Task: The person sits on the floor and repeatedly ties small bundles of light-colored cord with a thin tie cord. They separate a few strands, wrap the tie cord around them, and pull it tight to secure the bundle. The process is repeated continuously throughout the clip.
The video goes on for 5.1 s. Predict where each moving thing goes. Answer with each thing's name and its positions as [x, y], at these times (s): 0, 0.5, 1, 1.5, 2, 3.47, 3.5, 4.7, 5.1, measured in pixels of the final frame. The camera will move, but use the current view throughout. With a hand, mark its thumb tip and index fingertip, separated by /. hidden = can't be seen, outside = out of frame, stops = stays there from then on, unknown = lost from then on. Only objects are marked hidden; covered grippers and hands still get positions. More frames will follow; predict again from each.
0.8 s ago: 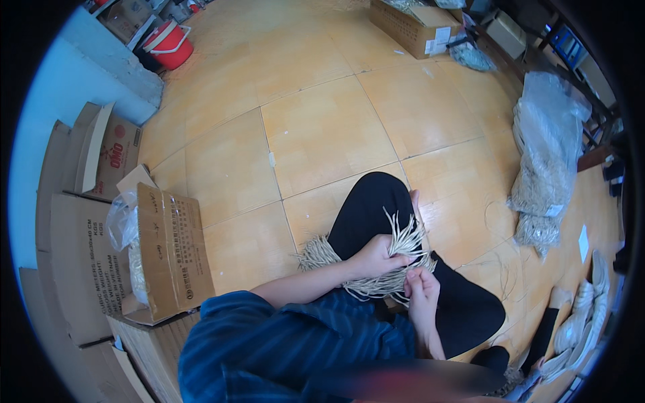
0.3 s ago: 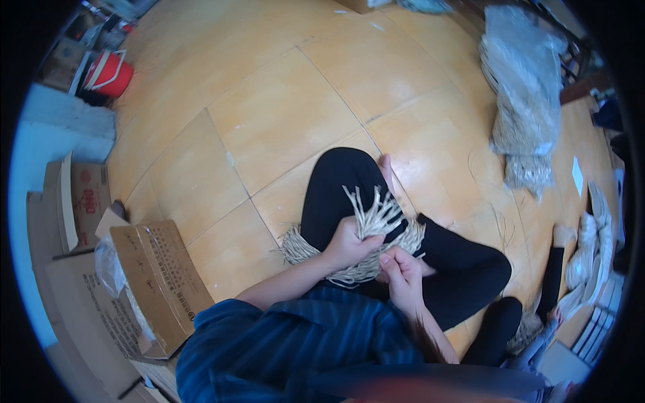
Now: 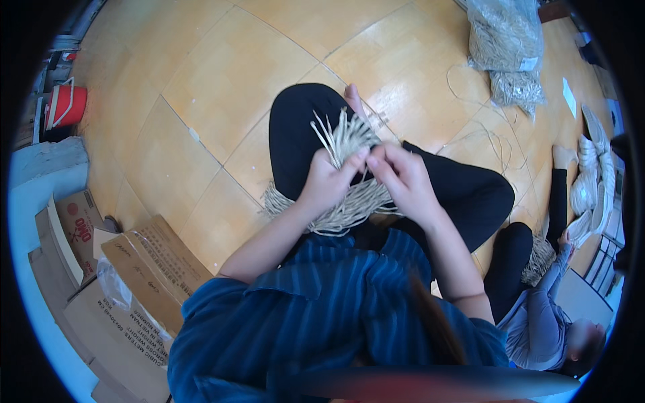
bundle of light-colored cords: [343, 149] [311, 154] [304, 160] [305, 160] [313, 146] [343, 161] [344, 161] [335, 160] [335, 176]
single light-colored cord strand: hidden hidden hidden [389, 152] [414, 142] [377, 169] [377, 169] [367, 171] [374, 189]
left hand: [362, 153]/[365, 162] [307, 127]/[327, 127] [285, 120]/[311, 114] [295, 120]/[318, 118] [333, 136]/[351, 131] [367, 175]/[373, 167] [368, 176]/[373, 168] [350, 165]/[344, 182] [351, 181]/[348, 196]
right hand: [374, 162]/[376, 171] [417, 121]/[414, 117] [387, 158]/[394, 162] [389, 153]/[393, 157] [412, 147]/[413, 146] [376, 178]/[380, 185] [378, 180]/[382, 187] [384, 168]/[389, 188] [397, 188]/[399, 207]

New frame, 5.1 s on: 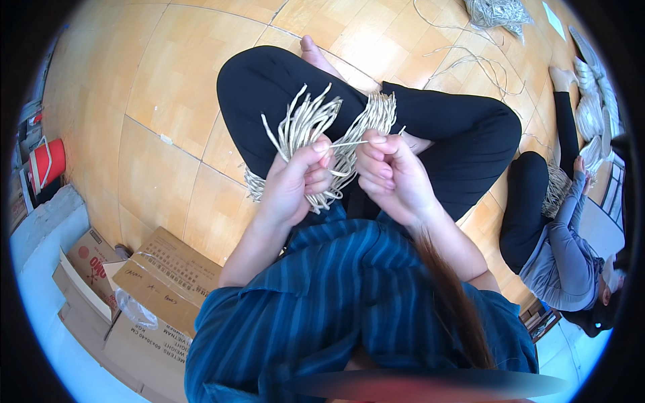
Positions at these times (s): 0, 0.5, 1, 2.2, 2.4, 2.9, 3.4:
bundle of light-colored cords: [299, 139] [276, 125] [266, 134] [269, 119] [262, 117] [288, 115] [268, 112]
single light-colored cord strand: [349, 143] [285, 51] hidden [327, 109] [318, 110] [317, 115] [300, 111]
left hand: [319, 140]/[321, 158] [297, 107]/[315, 116] [244, 104]/[270, 118] [304, 105]/[314, 106] [295, 104]/[310, 98] [314, 111]/[318, 120] [284, 107]/[275, 133]
right hand: [375, 135]/[383, 157] [317, 40]/[304, 65] [344, 137]/[332, 123] [346, 110]/[353, 106] [341, 116]/[353, 111] [322, 126]/[333, 125] [312, 100]/[320, 114]

